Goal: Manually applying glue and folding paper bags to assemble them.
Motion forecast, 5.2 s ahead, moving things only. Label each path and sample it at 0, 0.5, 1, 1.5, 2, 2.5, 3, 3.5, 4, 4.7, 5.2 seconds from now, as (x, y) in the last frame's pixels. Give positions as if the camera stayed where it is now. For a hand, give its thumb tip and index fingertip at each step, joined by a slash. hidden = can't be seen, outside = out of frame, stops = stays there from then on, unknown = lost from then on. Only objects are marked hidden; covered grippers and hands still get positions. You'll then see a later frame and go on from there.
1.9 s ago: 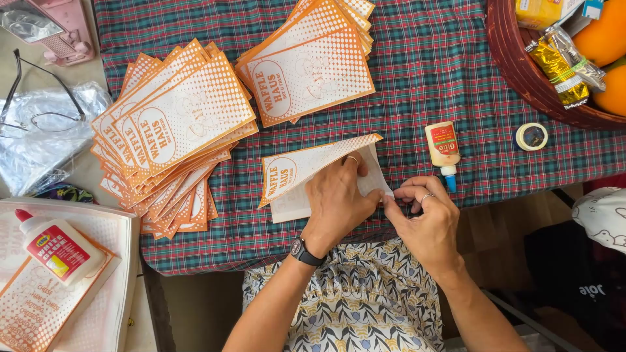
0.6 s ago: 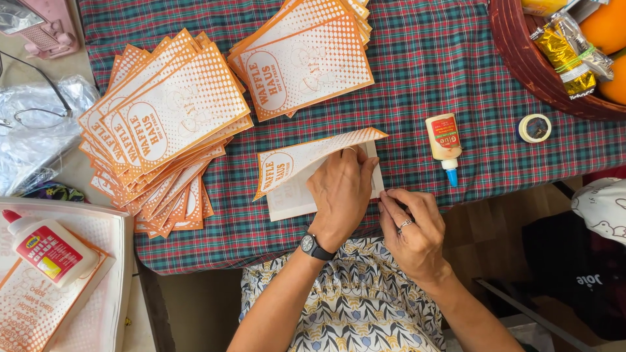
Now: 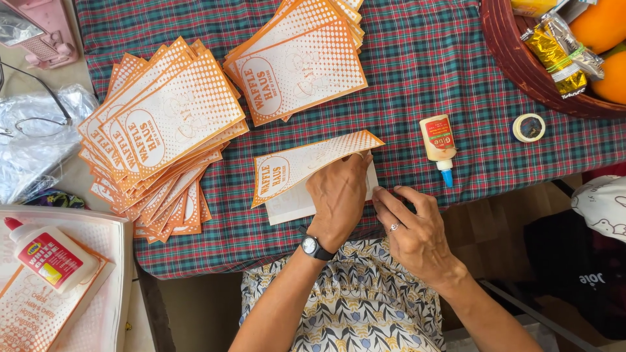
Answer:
small glue bottle with blue nozzle: (439, 142) (439, 142) (439, 142) (416, 134) (403, 123) (440, 183) (416, 209) (350, 215) (379, 201) (439, 155) (439, 155)
left hand: (368, 154)/(360, 163) (372, 170)/(362, 137) (369, 188)/(361, 134) (361, 194)/(351, 148) (365, 193)/(349, 165) (371, 189)/(351, 153) (377, 184)/(358, 145) (361, 166)/(359, 164) (346, 171)/(355, 169) (311, 235)/(318, 230) (338, 222)/(345, 216)
right hand: (382, 212)/(374, 203) (387, 218)/(371, 206) (442, 150)/(449, 129) (412, 140)/(424, 124) (394, 127)/(406, 119) (437, 186)/(451, 177) (405, 210)/(420, 200) (344, 218)/(352, 206) (384, 200)/(401, 189) (396, 202)/(379, 196) (385, 206)/(378, 199)

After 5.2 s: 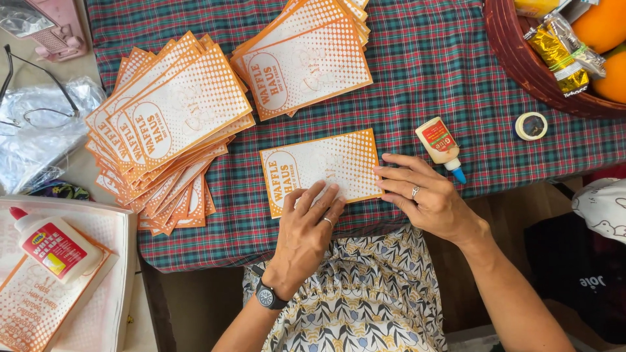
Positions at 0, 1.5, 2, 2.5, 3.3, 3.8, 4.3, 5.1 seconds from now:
orange and white paper bag: (321, 173) (317, 170) (317, 170) (319, 172) (317, 171) (339, 219) (179, 111) (179, 111)
orange and white paper bag: (308, 68) (308, 68) (308, 68) (308, 68) (308, 68) (304, 70) (317, 173) (319, 164)
left hand: (335, 209)/(342, 203) (276, 214)/(287, 207) (262, 202)/(273, 199) (280, 215)/(281, 204) (269, 170)/(256, 146) (331, 256)/(361, 201) (263, 154)/(241, 126) (333, 190)/(321, 189)
right hand: (382, 193)/(375, 187) (375, 196)/(373, 195) (375, 188)/(374, 188) (377, 196)/(362, 133) (376, 196)/(357, 129) (339, 87)/(314, 67) (403, 162)/(383, 142) (433, 147)/(442, 129)

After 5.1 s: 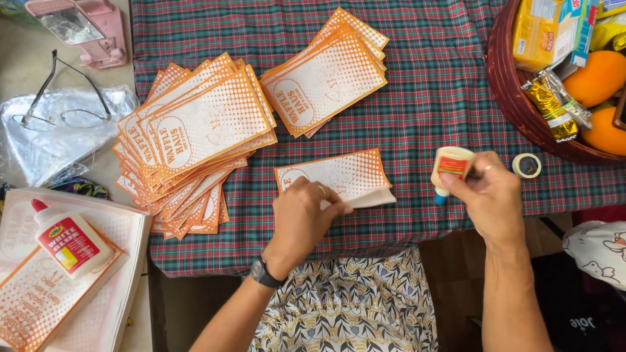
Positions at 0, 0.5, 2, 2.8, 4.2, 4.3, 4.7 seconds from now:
small glue bottle with blue nozzle: (451, 171) (418, 170) (439, 200) (317, 226) (449, 170) stops
left hand: (345, 208)/(334, 206) (348, 187)/(340, 173) (371, 213)/(376, 204) (338, 180)/(361, 183) (302, 238)/(313, 224) (303, 238)/(312, 223) (377, 199)/(367, 157)
right hand: (440, 176)/(449, 160) (411, 172)/(419, 158) (432, 200)/(438, 190) (319, 226)/(323, 211) (393, 201)/(389, 201) (380, 200)/(366, 163) (382, 208)/(367, 159)

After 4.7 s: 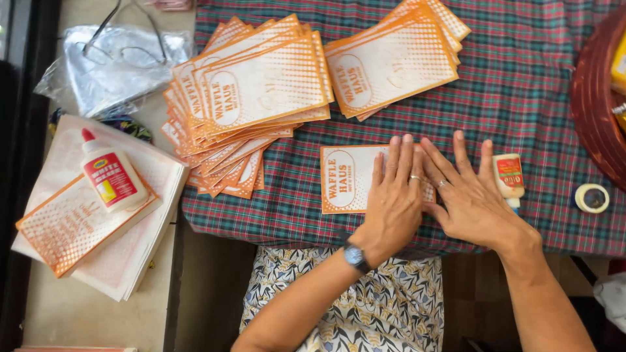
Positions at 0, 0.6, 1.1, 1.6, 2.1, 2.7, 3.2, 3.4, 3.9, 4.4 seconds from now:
small glue bottle with blue nozzle: (509, 178) (509, 178) (509, 178) (516, 174) (550, 178) (490, 161) (492, 155) (497, 193) (443, 210) (388, 209)
orange and white paper bag: (379, 179) (381, 174) (347, 180) (273, 80) stops
orange and white paper bag: (393, 67) (393, 67) (415, 106) (393, 174) (387, 172) (389, 176) (387, 175) stops
left hand: (416, 193)/(419, 148) (398, 220)/(314, 141) (305, 192)/(341, 173) (386, 198)/(385, 185) (391, 201)/(383, 196) (394, 185)/(409, 177) (409, 194)/(414, 170) (408, 195)/(410, 180) (380, 176)/(395, 170) (389, 165)/(397, 164)
right hand: (421, 203)/(419, 150) (420, 226)/(422, 138) (432, 131)/(420, 118) (503, 185)/(543, 161) (549, 180)/(561, 172) (480, 163)/(496, 154) (478, 154)/(493, 149) (484, 193)/(496, 188) (435, 211)/(447, 204) (388, 213)/(397, 204)

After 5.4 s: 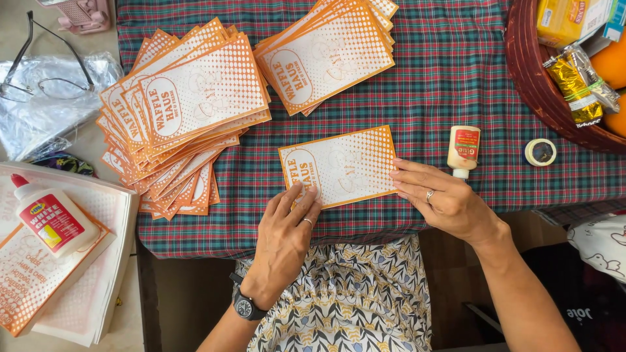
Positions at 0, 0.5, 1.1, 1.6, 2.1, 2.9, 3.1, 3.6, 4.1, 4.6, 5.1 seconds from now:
small glue bottle with blue nozzle: (464, 151) (464, 151) (464, 151) (464, 151) (464, 151) (483, 149) (445, 144) (430, 148) (437, 162) (408, 196) (326, 217)
orange and white paper bag: (338, 168) (341, 171) (346, 170) (348, 175) (209, 86) (209, 91) stops
orange and white paper bag: (331, 65) (331, 65) (331, 65) (325, 57) (334, 173) (337, 173) (341, 172) (339, 178) (339, 173) (341, 171) (335, 170)
left hand: (304, 213)/(320, 197) (331, 203)/(320, 201) (319, 174)/(321, 136) (377, 248)/(362, 173) (206, 115)/(215, 78) (350, 190)/(345, 195) (340, 173)/(334, 172) (359, 188)/(377, 178) (359, 187)/(365, 164) (360, 171)/(348, 178) (342, 155)/(339, 180)
right hand: (400, 193)/(393, 182) (382, 187)/(382, 144) (395, 192)/(382, 128) (367, 93)/(348, 68) (350, 203)/(342, 178) (484, 147)/(510, 132) (439, 144)/(464, 130) (419, 146)/(439, 133) (429, 163)/(446, 149) (400, 197)/(417, 183) (328, 218)/(340, 200)

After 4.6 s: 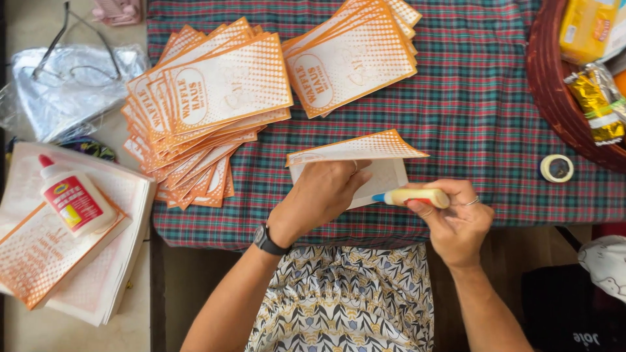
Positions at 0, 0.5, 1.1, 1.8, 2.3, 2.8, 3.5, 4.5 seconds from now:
small glue bottle with blue nozzle: (415, 198) (335, 212) (472, 152) stops
orange and white paper bag: (350, 170) (345, 168) (345, 177) (347, 179) (356, 207) (212, 83) (204, 89) (204, 89)
orange and white paper bag: (354, 69) (354, 69) (354, 69) (354, 69) (354, 69) (340, 154) (342, 161) (341, 163)
left hand: (369, 171)/(357, 177) (353, 153)/(347, 179) (320, 222)/(334, 213) (366, 198)/(348, 155) (350, 247)/(372, 197) (244, 119)/(220, 66) (345, 187)/(346, 184) (378, 200)/(392, 194)
right hand: (407, 199)/(424, 186) (334, 215)/(347, 198) (446, 159)/(447, 152) (372, 180)/(378, 133) (379, 112)/(391, 71) (375, 190)/(361, 165) (431, 179)/(413, 159) (404, 167)/(385, 135)

